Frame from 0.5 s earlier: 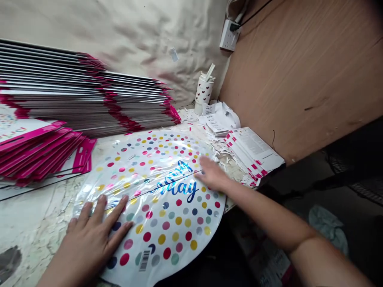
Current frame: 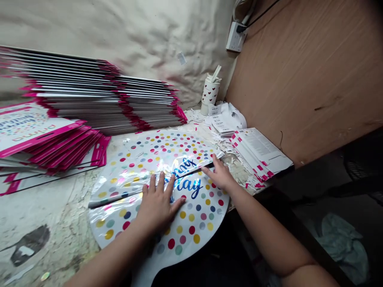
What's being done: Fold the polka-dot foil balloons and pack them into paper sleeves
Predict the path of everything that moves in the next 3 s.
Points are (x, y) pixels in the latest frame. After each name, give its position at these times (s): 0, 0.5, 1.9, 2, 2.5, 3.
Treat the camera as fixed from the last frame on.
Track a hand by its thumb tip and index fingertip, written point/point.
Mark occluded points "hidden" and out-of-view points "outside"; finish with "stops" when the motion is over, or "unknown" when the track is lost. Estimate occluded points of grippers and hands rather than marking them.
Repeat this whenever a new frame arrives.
polka-dot foil birthday balloon: (157, 166) (138, 169) (149, 217) (150, 219) (147, 216) (139, 212)
left hand: (184, 197)/(173, 176) (165, 218)/(165, 208) (128, 200)/(139, 184) (154, 200)/(164, 186) (142, 216)/(151, 194) (166, 251)/(164, 219)
right hand: (203, 166)/(212, 152) (123, 211)/(107, 196) (184, 218)/(174, 224) (185, 217)/(175, 221) (185, 195)/(192, 204) (183, 181)/(184, 183)

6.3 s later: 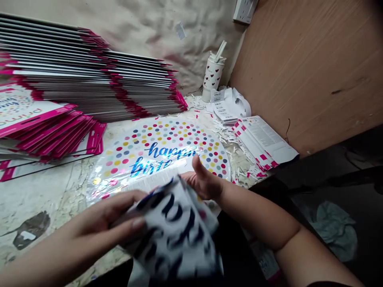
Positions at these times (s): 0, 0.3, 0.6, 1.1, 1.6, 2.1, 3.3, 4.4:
polka-dot foil birthday balloon: (177, 231) (188, 173) (207, 159) (199, 177) (186, 174) (144, 161) hidden hidden
white and pink paper sleeve: (162, 185) (157, 204) (162, 209) (163, 219) (165, 218) (146, 156) (169, 209) (144, 202)
right hand: (187, 170)/(161, 189) (199, 172)/(197, 168) (213, 159)/(213, 158) (203, 178)/(203, 175) (185, 171)/(184, 169) (171, 170)/(162, 161) (162, 193)/(160, 197) (167, 205)/(153, 202)

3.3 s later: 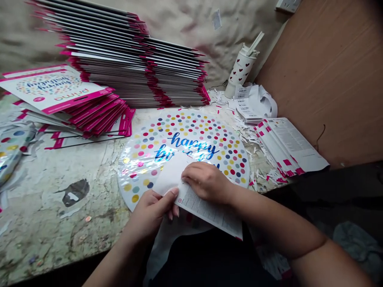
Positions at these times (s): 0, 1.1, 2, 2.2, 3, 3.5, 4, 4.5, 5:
white and pink paper sleeve: (194, 195) (176, 183) (182, 163) (183, 165) (172, 161) (185, 163) (193, 164) (194, 172) (209, 179)
right hand: (187, 179)/(184, 182) (194, 190)/(181, 186) (194, 193)/(185, 175) (198, 191)/(185, 180) (166, 204)/(169, 173) (175, 186)/(172, 191) (175, 182)/(172, 181) (234, 192)/(231, 194) (210, 185)/(205, 151)

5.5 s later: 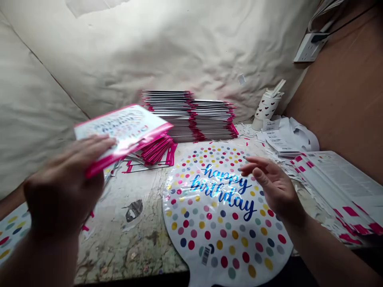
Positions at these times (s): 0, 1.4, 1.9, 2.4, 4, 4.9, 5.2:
white and pink paper sleeve: (123, 134) (135, 131) stops
polka-dot foil birthday balloon: (223, 203) (222, 195) (216, 199) (219, 169) (208, 172) (194, 170) (196, 170)
left hand: (111, 168)/(113, 146) (186, 234)/(201, 225) (180, 236)/(202, 228) (177, 183)/(177, 183) (220, 224)/(221, 213) (167, 189)/(170, 192) (176, 195)/(179, 190)
right hand: (255, 174)/(247, 161) (241, 232)/(239, 237) (287, 227)/(271, 205) (270, 175)/(272, 181) (182, 211)/(170, 198) (186, 195)/(186, 189) (188, 187)/(186, 186)

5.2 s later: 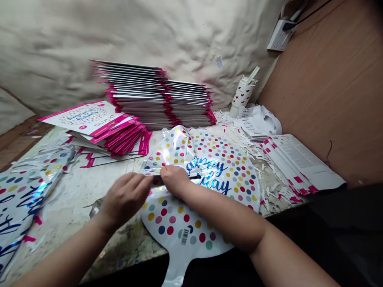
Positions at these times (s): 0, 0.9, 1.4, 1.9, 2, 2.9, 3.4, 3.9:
polka-dot foil birthday balloon: (172, 158) (184, 197) (191, 197) (190, 199) (190, 198) (186, 183) (188, 184) (205, 204)
left hand: (150, 185)/(154, 181) (151, 157)/(150, 159) (187, 169)/(189, 158) (208, 186)/(216, 172) (212, 184)/(215, 170) (199, 222)/(198, 193) (199, 220)/(200, 195) (192, 217)/(203, 199)
right hand: (164, 176)/(162, 175) (215, 214)/(201, 210) (217, 211)/(203, 208) (219, 219)/(209, 216) (221, 219)/(212, 217) (221, 177)/(220, 169) (214, 198)/(210, 179) (223, 203)/(225, 175)

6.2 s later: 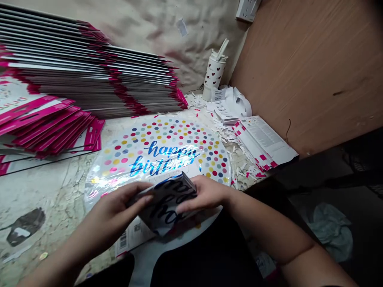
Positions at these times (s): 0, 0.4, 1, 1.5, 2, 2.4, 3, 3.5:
polka-dot foil birthday balloon: (169, 203) (207, 160) (200, 168) (178, 160) (176, 165) (178, 159) (180, 161) (204, 159)
white and pink paper sleeve: (147, 219) (156, 211) (156, 218) stops
left hand: (153, 199)/(153, 178) (169, 196)/(171, 188) (182, 186)/(186, 182) (178, 171)/(177, 178) (167, 172)/(169, 170) (156, 176)/(149, 152) (152, 164)/(156, 170) (175, 184)/(180, 180)
right hand: (182, 204)/(176, 198) (213, 160)/(212, 157) (203, 165)/(203, 161) (192, 148)/(195, 147) (185, 153)/(184, 150) (184, 154)/(183, 151) (189, 159)/(187, 155) (207, 160)/(207, 154)

